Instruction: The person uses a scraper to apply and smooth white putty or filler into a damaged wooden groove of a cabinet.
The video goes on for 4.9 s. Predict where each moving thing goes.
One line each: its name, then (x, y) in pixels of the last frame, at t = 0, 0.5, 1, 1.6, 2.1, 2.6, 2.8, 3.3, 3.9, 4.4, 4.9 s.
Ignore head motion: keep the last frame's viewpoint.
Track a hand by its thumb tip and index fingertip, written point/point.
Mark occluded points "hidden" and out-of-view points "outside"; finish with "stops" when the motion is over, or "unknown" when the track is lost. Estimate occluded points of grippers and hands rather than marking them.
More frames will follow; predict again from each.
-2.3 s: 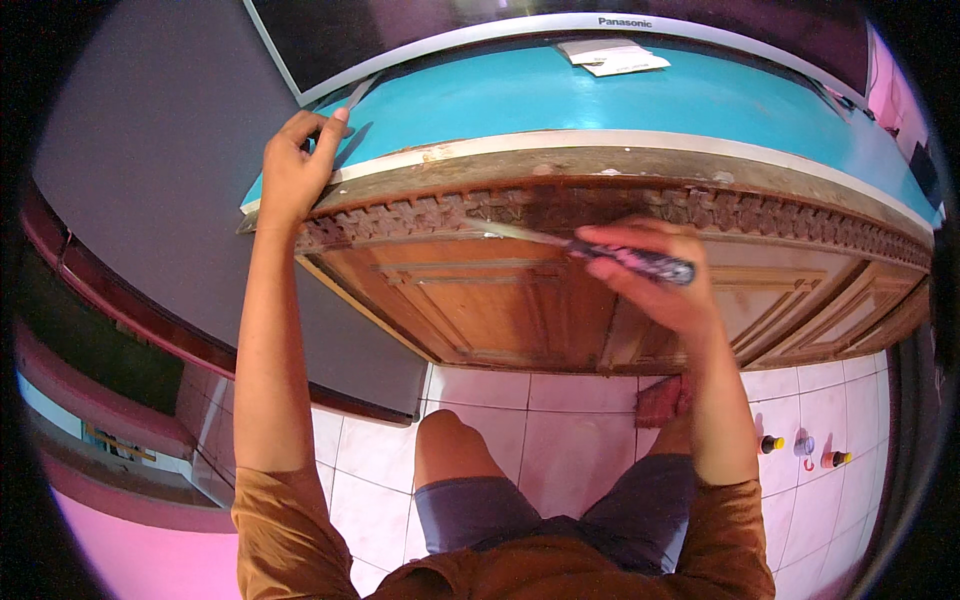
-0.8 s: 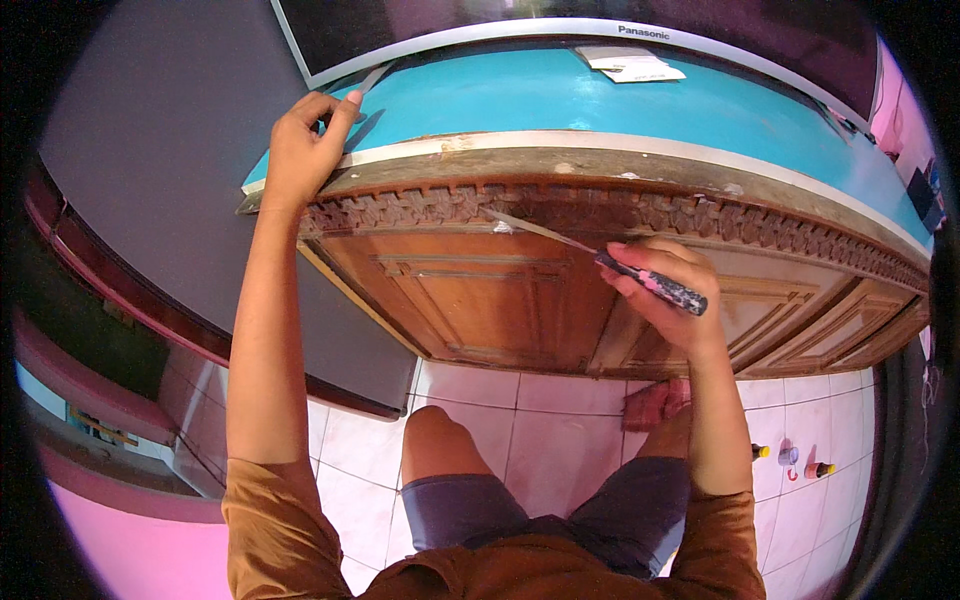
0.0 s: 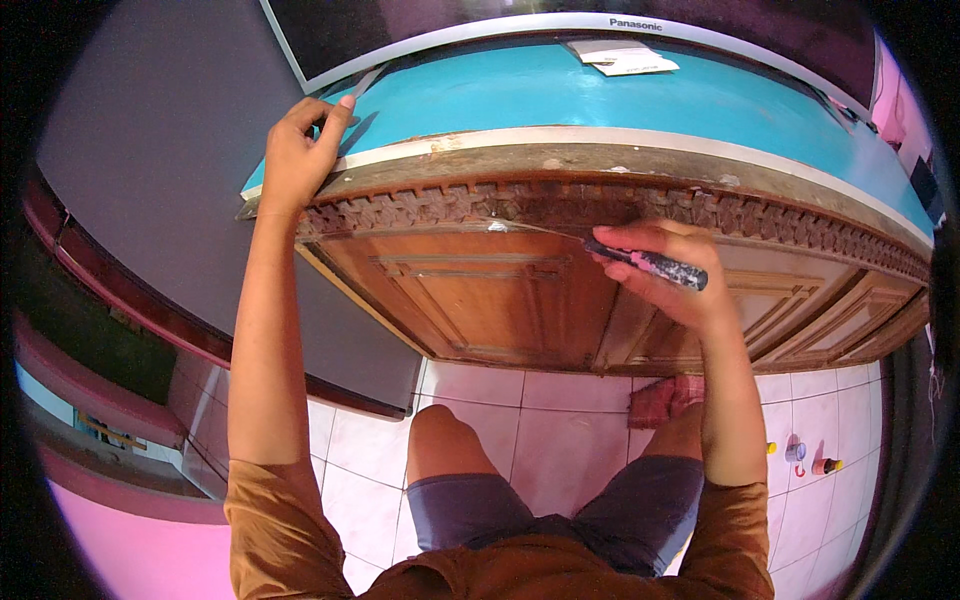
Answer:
paint-stained metal scraper with black handle: (597, 246) (604, 247) (608, 265) (579, 296) (531, 329) (618, 361) (701, 337) (771, 319) (799, 270) (812, 263) (796, 254)
left hand: (351, 101)/(344, 119) (351, 99)/(345, 116) (350, 98)/(346, 116) (357, 98)/(348, 112) (314, 84)/(338, 103) (326, 91)/(334, 114) (339, 92)/(337, 111) (316, 97)/(315, 99) (319, 96)/(317, 102) unknown
right hand: (614, 276)/(604, 238) (615, 278)/(600, 238) (629, 287)/(628, 255) (591, 324)/(601, 301) (547, 363)/(558, 330) (649, 383)/(644, 353) (729, 374)/(727, 336) (792, 377)/(792, 330) (830, 320)/(824, 286) (840, 309)/(836, 277) (832, 305)/(824, 274)

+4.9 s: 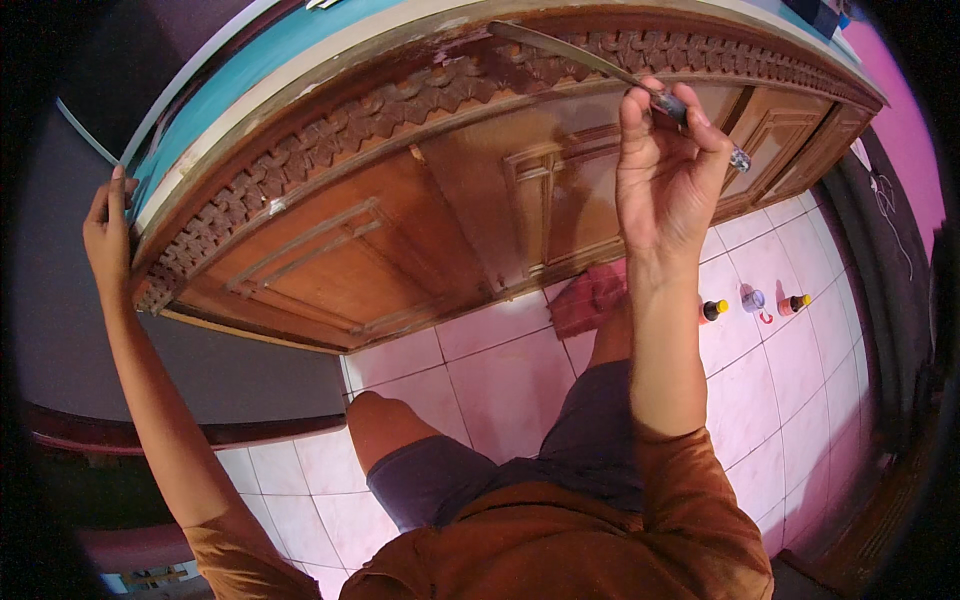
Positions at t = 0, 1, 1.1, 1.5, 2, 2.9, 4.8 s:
paint-stained metal scraper with black handle: (630, 81) (643, 89) (661, 85) (714, 74) (641, 103) (515, 167) (531, 188)
right hand: (708, 122)/(681, 91) (727, 124)/(695, 95) (727, 121)/(696, 92) (797, 112)/(757, 81) (708, 129)/(683, 102) (548, 209)/(548, 175) (498, 214)/(513, 198)

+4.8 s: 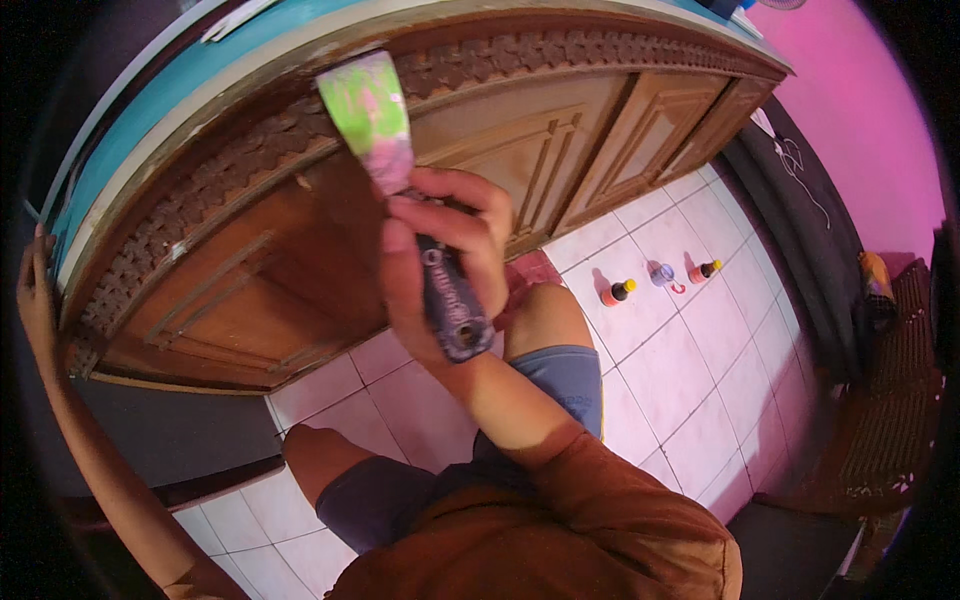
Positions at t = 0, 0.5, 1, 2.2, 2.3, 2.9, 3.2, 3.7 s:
paint-stained metal scraper with black handle: (402, 202) (309, 421) (318, 411) (494, 97) (499, 98) (410, 155) (388, 291) (367, 347)
right hand: (374, 232)/(385, 215) (312, 454)/(306, 430) (328, 426)/(324, 400) (563, 107)/(537, 89) (565, 106)/(539, 89) (485, 145)/(458, 132) (431, 262)/(419, 260) (380, 329)/(378, 329)

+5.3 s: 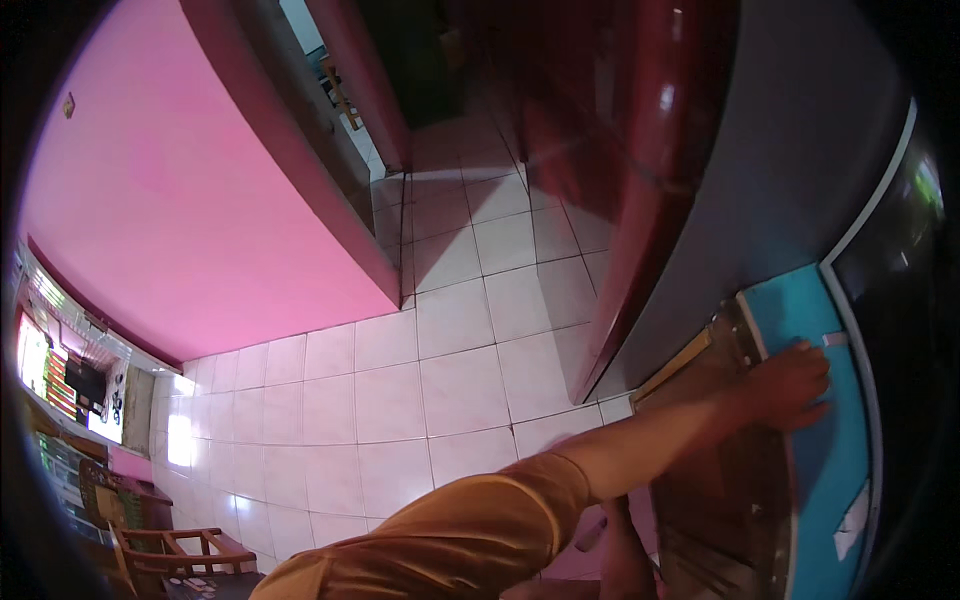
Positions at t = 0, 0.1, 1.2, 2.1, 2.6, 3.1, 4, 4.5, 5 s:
left hand: (820, 407)/(815, 389) (821, 408)/(817, 392) (270, 562)/(280, 568) (202, 547)/(213, 552) (169, 486)/(177, 496) (136, 460)/(143, 470) (114, 435)/(118, 439) (96, 407)/(97, 421) (91, 394)/(94, 407)
right hand: (600, 490)/(616, 485) (595, 484)/(610, 478) (303, 488)/(331, 482) (172, 405)/(187, 403) (156, 387)/(168, 384) (149, 392)/(157, 393) (123, 391)/(130, 387) (114, 394)/(125, 391) (97, 381)/(106, 375)

